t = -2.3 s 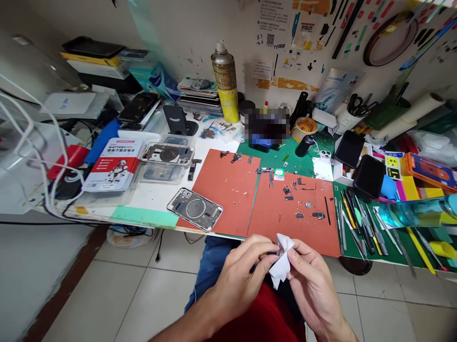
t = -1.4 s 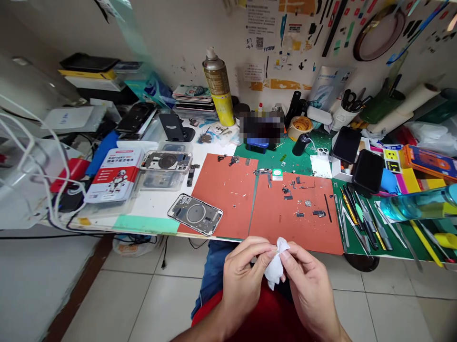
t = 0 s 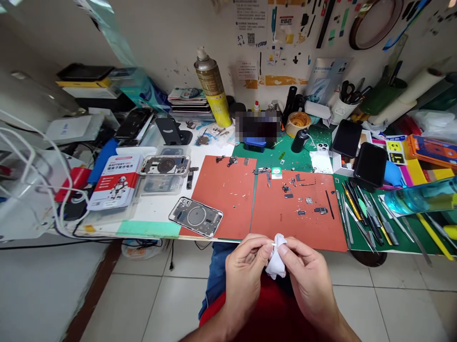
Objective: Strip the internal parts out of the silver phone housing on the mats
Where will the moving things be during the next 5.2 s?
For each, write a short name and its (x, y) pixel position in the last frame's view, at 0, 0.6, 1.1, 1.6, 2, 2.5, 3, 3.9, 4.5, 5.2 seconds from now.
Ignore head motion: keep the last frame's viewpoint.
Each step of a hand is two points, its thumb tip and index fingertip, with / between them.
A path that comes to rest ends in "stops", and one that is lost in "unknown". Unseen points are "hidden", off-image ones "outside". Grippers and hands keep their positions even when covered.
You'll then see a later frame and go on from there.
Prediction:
left hand: (272, 244)/(275, 251) (275, 240)/(277, 252) (280, 244)/(281, 254) (276, 247)/(279, 254) (276, 252)/(288, 255) (278, 250)/(286, 250) (280, 253)/(288, 247) (267, 248)/(277, 248) (267, 254)/(276, 252) (270, 241)/(272, 251)
right hand: (279, 245)/(273, 252) (280, 246)/(278, 247) (281, 247)/(280, 248) (293, 246)/(285, 247) (285, 253)/(283, 251) (285, 249)/(278, 252) (284, 250)/(278, 252) (276, 247)/(269, 252) (276, 250)/(271, 253) (275, 251)/(267, 251)

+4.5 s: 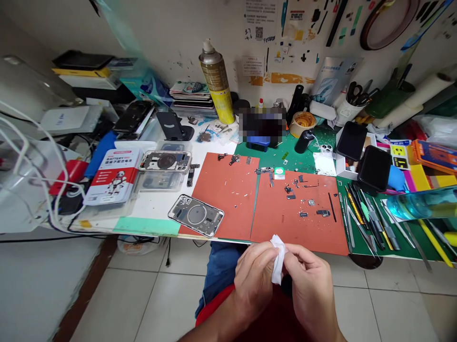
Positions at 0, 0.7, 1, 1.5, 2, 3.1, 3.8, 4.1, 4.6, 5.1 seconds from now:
white cleaning wipe: (278, 259) (277, 258) (277, 257) (289, 250) (279, 252) (276, 256) (275, 255) (278, 256) (283, 257) (285, 258)
left hand: (269, 256)/(278, 254) (272, 243)/(274, 254) (277, 247)/(279, 254) (271, 237)/(271, 246) (275, 249)/(271, 252) (266, 256)/(280, 255) (267, 255)/(274, 256) (263, 261)/(277, 259) (267, 277)/(280, 264) (273, 260)/(282, 262)
right hand: (279, 253)/(273, 255) (278, 254)/(269, 254) (283, 253)/(272, 256) (296, 245)/(290, 248) (283, 255)/(272, 252) (279, 253)/(273, 256) (278, 257)/(270, 253) (278, 262)/(273, 259) (287, 265)/(282, 266) (288, 258)/(279, 249)

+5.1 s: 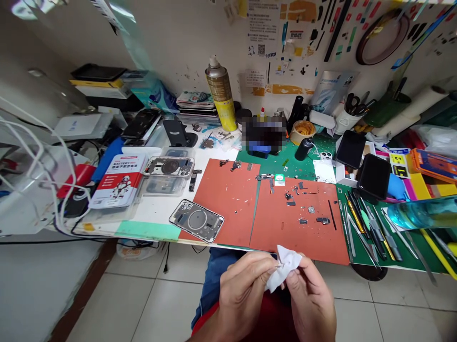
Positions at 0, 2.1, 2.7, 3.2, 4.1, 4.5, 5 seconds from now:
tiny silver phone part: hidden (314, 270) (289, 279) (278, 269) (274, 263) (275, 262) (271, 235)
left hand: (271, 268)/(280, 269) (307, 274)/(315, 282) (279, 280)/(295, 284) (275, 264)/(277, 277) (270, 250)/(268, 273) (269, 258)/(273, 267) (237, 250)/(241, 273)
right hand: (286, 266)/(278, 257) outside/(456, 284) (294, 281)/(287, 298) (287, 281)/(273, 277) (284, 270)/(273, 266) (286, 272)/(275, 266) (279, 245)/(271, 238)

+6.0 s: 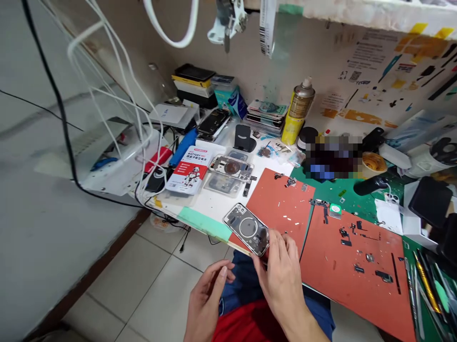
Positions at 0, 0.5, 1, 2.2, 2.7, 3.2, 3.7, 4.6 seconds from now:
silver phone housing with clear back: (247, 228) (249, 262) (269, 292) (278, 275) (280, 278) (279, 264) (288, 264) (287, 263)
left hand: (228, 269)/(230, 265) (237, 251)/(238, 247) (269, 274)/(275, 263) (292, 284)/(279, 245) (294, 288)/(281, 241) (301, 283)/(283, 249) (316, 282)/(290, 256) (313, 276)/(290, 255)
right hand: (256, 251)/(267, 229) (256, 298)/(268, 289) (298, 292)/(294, 257) unknown

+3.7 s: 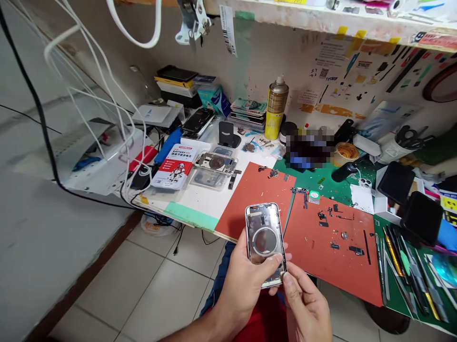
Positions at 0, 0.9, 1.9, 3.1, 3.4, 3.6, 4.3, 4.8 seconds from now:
silver phone housing with clear back: (266, 244) (266, 243) (266, 246) (271, 247) (273, 247) (275, 246) (277, 245) (276, 241)
left hand: (286, 253)/(267, 236) (285, 250)/(268, 235) (286, 257)/(271, 238) (283, 262)/(278, 245) (285, 262)/(279, 247) (286, 261)/(279, 248) (287, 259)/(282, 246) (287, 254)/(282, 241)
right hand: (285, 279)/(278, 262) (284, 276)/(278, 261) (287, 271)/(280, 263) (288, 264)/(281, 280) (291, 262)/(281, 277) (292, 261)/(281, 274) (293, 259)/(283, 275) (292, 256)/(278, 263)

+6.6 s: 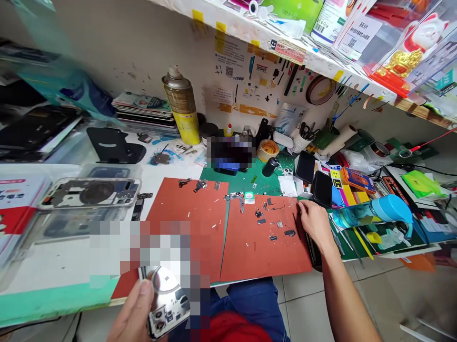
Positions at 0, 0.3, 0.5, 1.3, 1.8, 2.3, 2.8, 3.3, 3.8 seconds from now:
silver phone housing with clear back: hidden (175, 280) (176, 280) (171, 291) (172, 291) (176, 291) (180, 288) (179, 288) (188, 280)
right hand: (297, 204)/(298, 205) (267, 238)/(263, 241) (248, 245)/(244, 248) (226, 277)/(218, 284) (215, 292)/(209, 281) (216, 294)/(215, 284) (220, 292)/(212, 288) (213, 314)/(209, 293) (220, 282)/(219, 272)

